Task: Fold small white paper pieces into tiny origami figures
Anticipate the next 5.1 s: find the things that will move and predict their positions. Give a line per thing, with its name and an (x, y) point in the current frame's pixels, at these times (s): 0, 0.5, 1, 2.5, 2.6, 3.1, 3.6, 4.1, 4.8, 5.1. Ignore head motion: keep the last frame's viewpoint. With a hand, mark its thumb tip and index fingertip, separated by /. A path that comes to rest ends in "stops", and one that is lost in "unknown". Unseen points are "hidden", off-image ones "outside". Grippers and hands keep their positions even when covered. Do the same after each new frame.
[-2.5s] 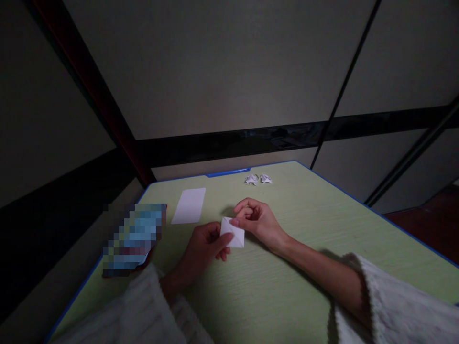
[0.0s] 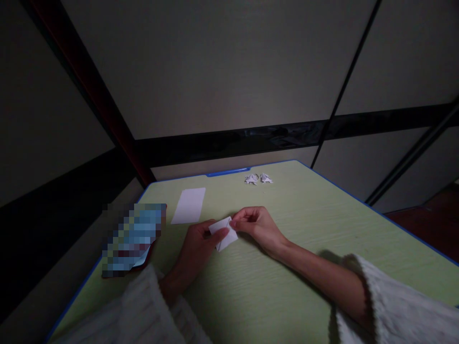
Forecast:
small folded white origami paper: (224, 233) (221, 233) (223, 235) (225, 240) (224, 240) (226, 241) (225, 235) (231, 230) stops
left hand: (229, 229)/(225, 237) (227, 228)/(225, 235) (228, 229)/(226, 239) (231, 237)/(231, 240) (231, 238)/(228, 240) (232, 236)/(236, 240) (231, 234)/(226, 235) (230, 231)/(226, 228) (226, 232)/(228, 217) (226, 233)/(231, 226)
right hand: (228, 224)/(232, 225) (224, 227)/(234, 226) (224, 225)/(237, 237) (229, 239)/(237, 242) (228, 238)/(238, 242) (229, 229)/(241, 243) (228, 223)/(237, 233) (229, 220)/(237, 232) (231, 221)/(237, 228) (231, 226)/(233, 230)

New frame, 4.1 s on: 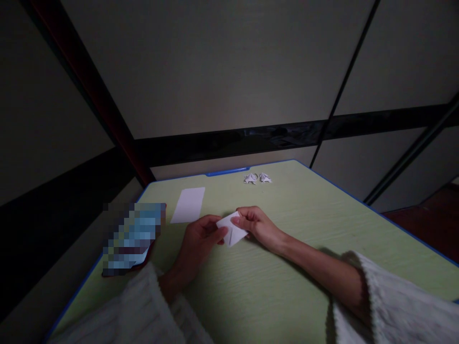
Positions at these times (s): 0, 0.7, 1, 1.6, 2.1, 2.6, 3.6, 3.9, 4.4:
small folded white origami paper: (232, 228) (234, 227) (234, 229) (233, 232) (231, 236) (229, 237) (231, 239) (231, 241) (233, 243)
left hand: (230, 229)/(226, 227) (226, 230)/(229, 216) (226, 232)/(232, 225) (228, 228)/(231, 232) (226, 228)/(225, 229) (226, 228)/(223, 230) (228, 229)/(218, 220) (227, 228)/(220, 219) (232, 233)/(225, 247)
right hand: (230, 219)/(238, 231) (231, 220)/(238, 227) (231, 224)/(233, 228) (229, 226)/(234, 231) (230, 234)/(237, 239) (228, 234)/(236, 241) (228, 238)/(235, 242) (228, 240)/(234, 244) (230, 239)/(232, 244)

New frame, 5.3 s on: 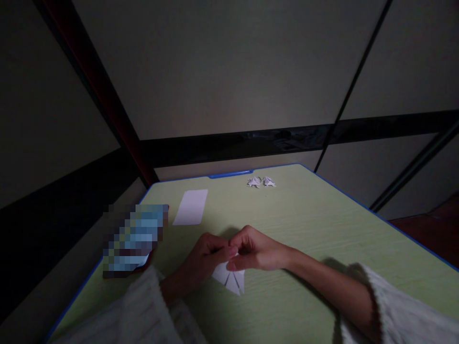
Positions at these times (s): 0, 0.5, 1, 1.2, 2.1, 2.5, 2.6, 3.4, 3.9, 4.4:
small folded white origami paper: (231, 272) (228, 259) (230, 262) (231, 259) (221, 228) (220, 224) (222, 226) (228, 228) (227, 228) (225, 234)
left hand: (236, 249)/(216, 265) (227, 230)/(221, 251) (235, 244)/(221, 262) (233, 240)/(224, 259) (226, 225)/(226, 229) (224, 223)/(222, 232) (226, 224)/(225, 234) (222, 224)/(225, 232) (174, 220)/(169, 215) (229, 231)/(227, 237)
right hand: (230, 272)/(241, 267) (226, 259)/(236, 260) (227, 261)/(240, 259) (228, 259)/(240, 256) (231, 229)/(237, 222) (236, 222)/(240, 218) (233, 227)/(235, 220) (230, 232)/(235, 227) (232, 227)/(235, 226) (229, 236)/(234, 230)

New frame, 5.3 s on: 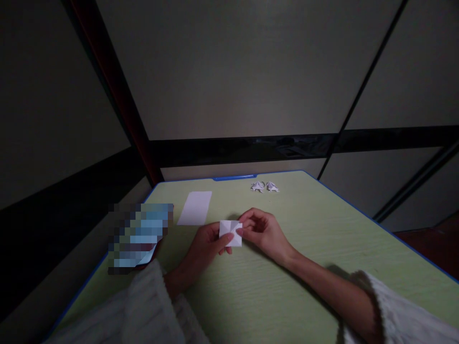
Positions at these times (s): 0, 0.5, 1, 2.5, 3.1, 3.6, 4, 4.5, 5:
right hand: (236, 235)/(239, 225) (236, 237)/(236, 233) (236, 236)/(234, 235) (236, 233)/(243, 236) (237, 233)/(242, 235) (233, 235)/(240, 239) (235, 230)/(242, 237) (233, 236)/(243, 243) (235, 233)/(238, 236)

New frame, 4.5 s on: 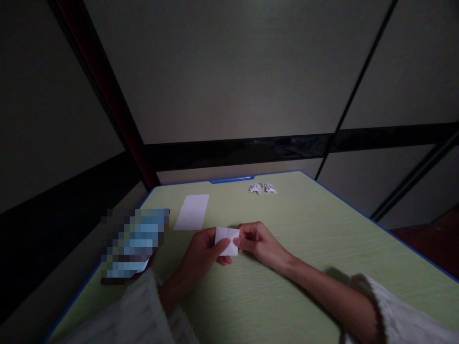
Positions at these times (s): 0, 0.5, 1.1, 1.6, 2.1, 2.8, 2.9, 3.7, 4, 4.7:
small folded white origami paper: (227, 242) (226, 239) (231, 251) (233, 252) (233, 255) stops
left hand: (233, 239)/(234, 241) (230, 236)/(231, 240) (235, 244)/(236, 253) (236, 245)/(238, 256) (237, 249)/(237, 258) (236, 250)/(234, 259) (235, 250)/(233, 260) (235, 247)/(234, 257) (236, 247)/(234, 257) (238, 250)/(235, 254)
right hand: (231, 242)/(241, 249) (232, 238)/(236, 241) (241, 245)/(235, 249) (237, 247)/(237, 247) (237, 248)/(239, 245) (234, 243)/(236, 245) (234, 242)/(235, 246) (235, 238)/(238, 240) (231, 247)/(242, 250) (232, 241)/(243, 253)

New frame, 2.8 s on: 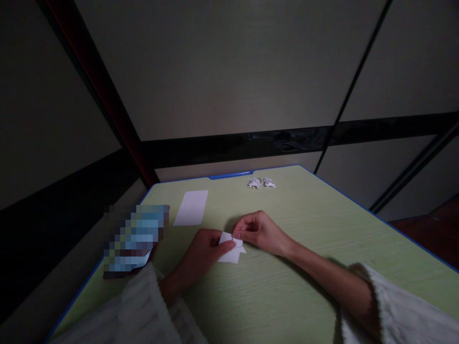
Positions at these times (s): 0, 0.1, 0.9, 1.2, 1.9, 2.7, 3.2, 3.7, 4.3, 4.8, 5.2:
small folded white origami paper: (231, 247) (231, 247) (229, 246) (229, 247) (231, 249) (226, 236) (227, 241) (221, 233) (225, 232) (224, 234) (226, 236)
left hand: (235, 243)/(233, 252) (234, 243)/(233, 253) (233, 240)/(233, 250) (235, 240)/(233, 250) (236, 243)/(234, 247) (233, 236)/(235, 237) (234, 242)/(239, 250) (228, 232)/(227, 234) (228, 231)/(225, 241) stops
right hand: (233, 236)/(235, 239) (233, 236)/(234, 239) (233, 232)/(236, 234) (230, 240)/(241, 243) (231, 234)/(242, 246) (230, 234)/(240, 249) (233, 237)/(240, 251) (230, 237)/(237, 237) (230, 239)/(232, 223) (234, 233)/(232, 226) (234, 239)/(233, 232)

